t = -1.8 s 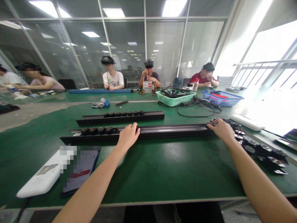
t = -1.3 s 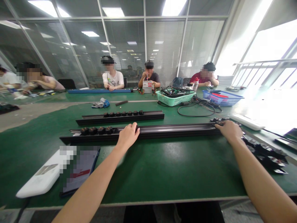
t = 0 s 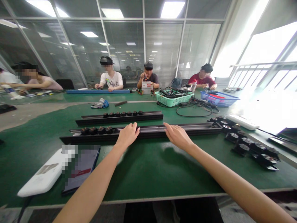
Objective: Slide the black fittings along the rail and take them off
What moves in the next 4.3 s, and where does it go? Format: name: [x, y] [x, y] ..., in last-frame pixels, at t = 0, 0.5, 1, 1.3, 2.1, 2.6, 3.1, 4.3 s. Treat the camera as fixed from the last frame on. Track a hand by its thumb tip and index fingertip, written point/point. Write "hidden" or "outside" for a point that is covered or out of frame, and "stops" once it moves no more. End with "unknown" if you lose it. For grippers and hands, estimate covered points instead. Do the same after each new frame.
black fitting: [116, 130] [116, 130] hidden hidden [134, 129] [135, 129] [139, 129] [142, 128]
left hand: [139, 129]/[137, 128] [132, 128]/[135, 124] [125, 125]/[123, 124] [124, 126]/[122, 127] [128, 128]/[127, 132] [128, 128]/[127, 132] [126, 128]/[125, 129] [113, 130]/[114, 127]
right hand: [166, 130]/[163, 124] [136, 132]/[138, 128] [133, 130]/[136, 128] [133, 130]/[136, 127] [133, 130]/[136, 128] [134, 130]/[136, 127] [136, 130]/[138, 127] [139, 130]/[141, 128]

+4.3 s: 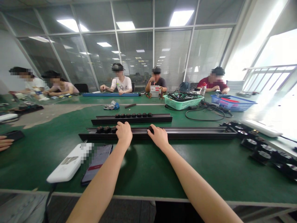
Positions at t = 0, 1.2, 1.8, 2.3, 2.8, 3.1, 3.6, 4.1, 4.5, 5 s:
black fitting: [121, 129] [133, 129] [135, 130] [138, 130] [141, 130] [142, 130] [143, 130] [143, 130] [145, 130] [147, 130]
left hand: [125, 129]/[126, 126] [137, 127]/[136, 127] [139, 127]/[138, 127] [143, 127]/[140, 128] [145, 126]/[143, 129] [145, 126]/[144, 129] [144, 126]/[144, 129] [144, 126]/[143, 129] [146, 127]/[145, 129] [148, 129]/[148, 128]
right hand: [149, 130]/[151, 128] [148, 130]/[151, 128] [150, 130]/[152, 128] [151, 130]/[154, 129] [151, 130]/[154, 128] [152, 130]/[154, 129] [153, 130]/[155, 129] stops

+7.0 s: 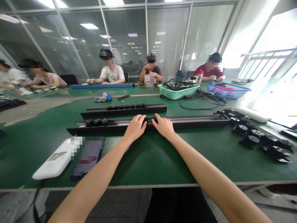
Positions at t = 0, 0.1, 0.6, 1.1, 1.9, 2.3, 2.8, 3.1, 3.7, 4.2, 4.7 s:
black fitting: [155, 120] [156, 121] [155, 121] [157, 120] [161, 119] [163, 119] stops
right hand: [153, 120]/[156, 116] [153, 120]/[156, 118] [155, 119]/[158, 120] [156, 119]/[159, 120] [159, 119]/[162, 119] [160, 119]/[163, 119] [161, 119]/[164, 119] stops

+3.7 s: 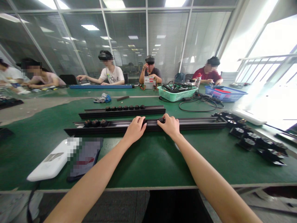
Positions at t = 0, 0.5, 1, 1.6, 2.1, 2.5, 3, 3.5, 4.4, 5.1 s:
black fitting: [162, 121] [162, 121] [162, 120] [164, 121] [164, 120] [164, 121] [165, 121] [167, 120] [171, 120] [174, 120]
right hand: [159, 121]/[163, 120] [159, 120]/[163, 119] [160, 121]/[164, 119] [162, 120]/[166, 119] [163, 119]/[166, 118] [164, 119]/[166, 119] [164, 119]/[167, 118] [167, 119]/[170, 117] [168, 120]/[171, 119] [171, 119]/[174, 120]

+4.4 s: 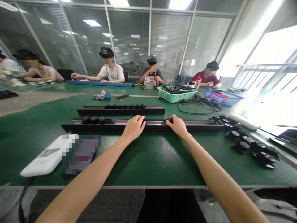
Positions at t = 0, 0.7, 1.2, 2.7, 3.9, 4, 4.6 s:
black fitting: [143, 121] [144, 120] [145, 121] [148, 121] [149, 122] stops
left hand: [145, 122]/[145, 118] [145, 122]/[146, 117] [147, 125]/[147, 117] [150, 128]/[150, 117] stops
right hand: [167, 121]/[170, 120] [170, 120]/[173, 120] [171, 121]/[173, 120] [172, 121]/[176, 122] stops

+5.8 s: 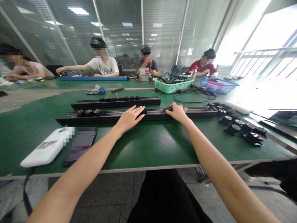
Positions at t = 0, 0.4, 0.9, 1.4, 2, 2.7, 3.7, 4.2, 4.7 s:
black fitting: [170, 110] [169, 110] [169, 109] [169, 109] [172, 109] [173, 109] [173, 109] [176, 109] [177, 109]
right hand: [166, 111]/[170, 110] [165, 110]/[169, 110] [167, 109]/[171, 111] [166, 110]/[170, 111] [169, 110]/[173, 111] [171, 109]/[174, 110] [171, 109]/[175, 109] [173, 109]/[177, 109] [175, 109]/[179, 109]

